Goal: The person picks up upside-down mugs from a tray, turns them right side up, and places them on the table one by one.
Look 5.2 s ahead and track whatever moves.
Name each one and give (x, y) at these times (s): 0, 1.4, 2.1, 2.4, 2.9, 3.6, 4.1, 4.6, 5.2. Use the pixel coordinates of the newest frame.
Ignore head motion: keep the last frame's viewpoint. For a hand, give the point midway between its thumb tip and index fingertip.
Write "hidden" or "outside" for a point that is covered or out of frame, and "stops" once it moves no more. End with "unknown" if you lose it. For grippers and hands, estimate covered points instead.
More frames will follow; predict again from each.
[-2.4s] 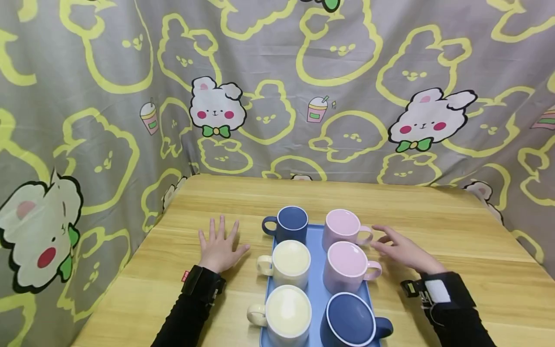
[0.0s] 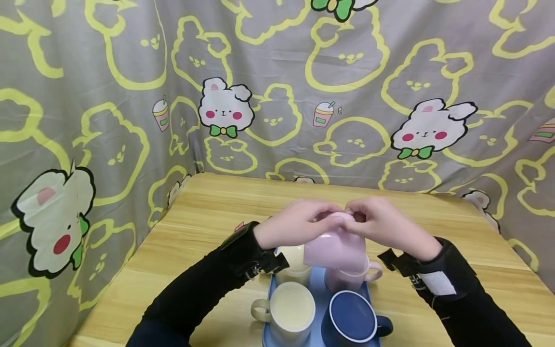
pink mug: (336, 248) (279, 211) (225, 196) (217, 198) (216, 196) (213, 195) stops
left hand: (348, 218) (263, 185) (219, 189) (213, 196) (212, 202) (209, 202) (208, 200) (198, 199) (246, 240)
right hand: (352, 226) (398, 213) (403, 223) (405, 225) (406, 233) (395, 252) (392, 256) stops

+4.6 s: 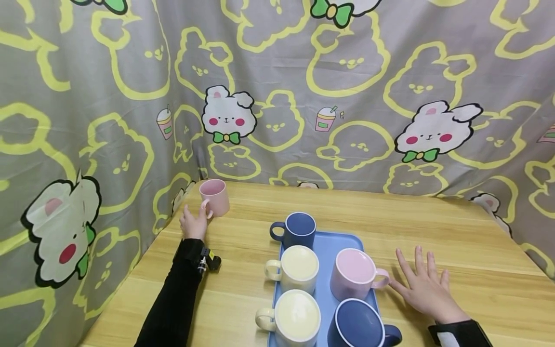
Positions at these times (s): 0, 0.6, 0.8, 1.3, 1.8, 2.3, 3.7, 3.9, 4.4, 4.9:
left hand: (202, 205) (249, 246) (250, 253) unknown
right hand: (399, 262) (399, 263) (397, 264) (392, 272) (381, 287) (383, 279) (368, 256) (360, 257) (360, 255) (359, 244)

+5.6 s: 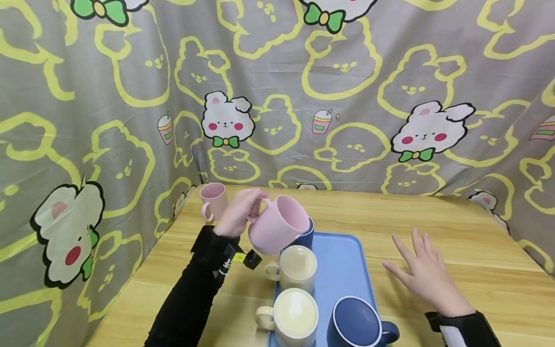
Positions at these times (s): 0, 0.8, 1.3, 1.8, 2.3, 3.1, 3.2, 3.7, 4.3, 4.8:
pink mug: (278, 225) (248, 214) (246, 212) (249, 208) (247, 206) stops
left hand: (268, 201) (234, 208) (239, 209) (243, 214) (244, 215) (246, 213) (244, 210) (244, 231) (247, 248) unknown
right hand: (394, 248) (400, 257) (400, 260) unknown

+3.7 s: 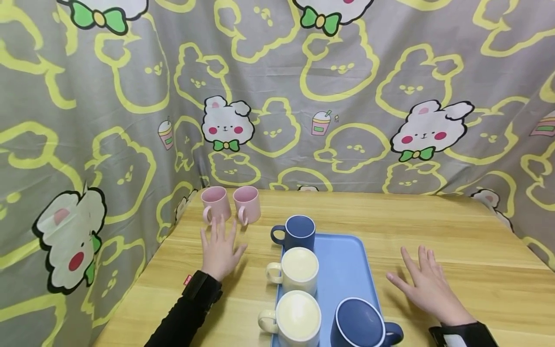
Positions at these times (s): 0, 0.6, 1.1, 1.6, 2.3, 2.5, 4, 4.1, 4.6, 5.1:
dark blue mug: (358, 327) (358, 327) (358, 327) (358, 326) (350, 317) hidden (361, 292) (360, 291) (346, 285) (334, 260)
left hand: (245, 234) (248, 250) unknown
right hand: (403, 263) (402, 263) (400, 334) (398, 346) (400, 325) unknown

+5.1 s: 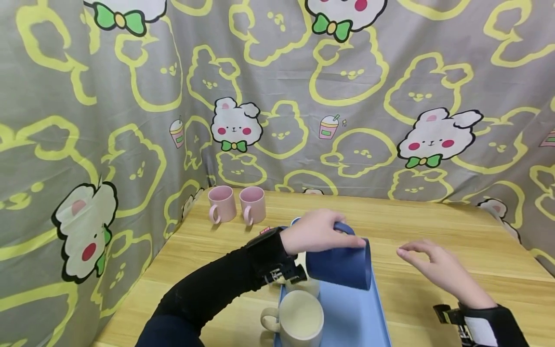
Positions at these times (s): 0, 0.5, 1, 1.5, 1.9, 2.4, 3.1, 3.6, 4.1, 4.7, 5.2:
dark blue mug: (339, 262) (313, 198) (292, 194) (289, 203) (288, 206) (286, 207) (287, 207) (288, 205) stops
left hand: (354, 239) (292, 183) (279, 187) (280, 198) (280, 201) (281, 208) (287, 216) (290, 217) (290, 215) (273, 225) (248, 250)
right hand: (405, 252) (416, 267) stops

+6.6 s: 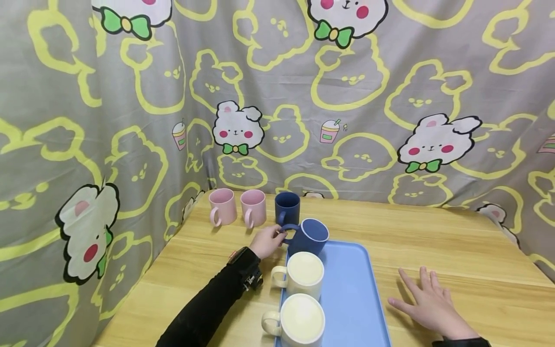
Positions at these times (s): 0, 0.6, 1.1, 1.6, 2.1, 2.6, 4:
dark blue mug: (308, 238) (309, 246) (312, 243) (315, 242) (317, 236) (317, 216) (321, 213)
left hand: (291, 236) (309, 224) (316, 221) (318, 222) (312, 219) (256, 238) (241, 254)

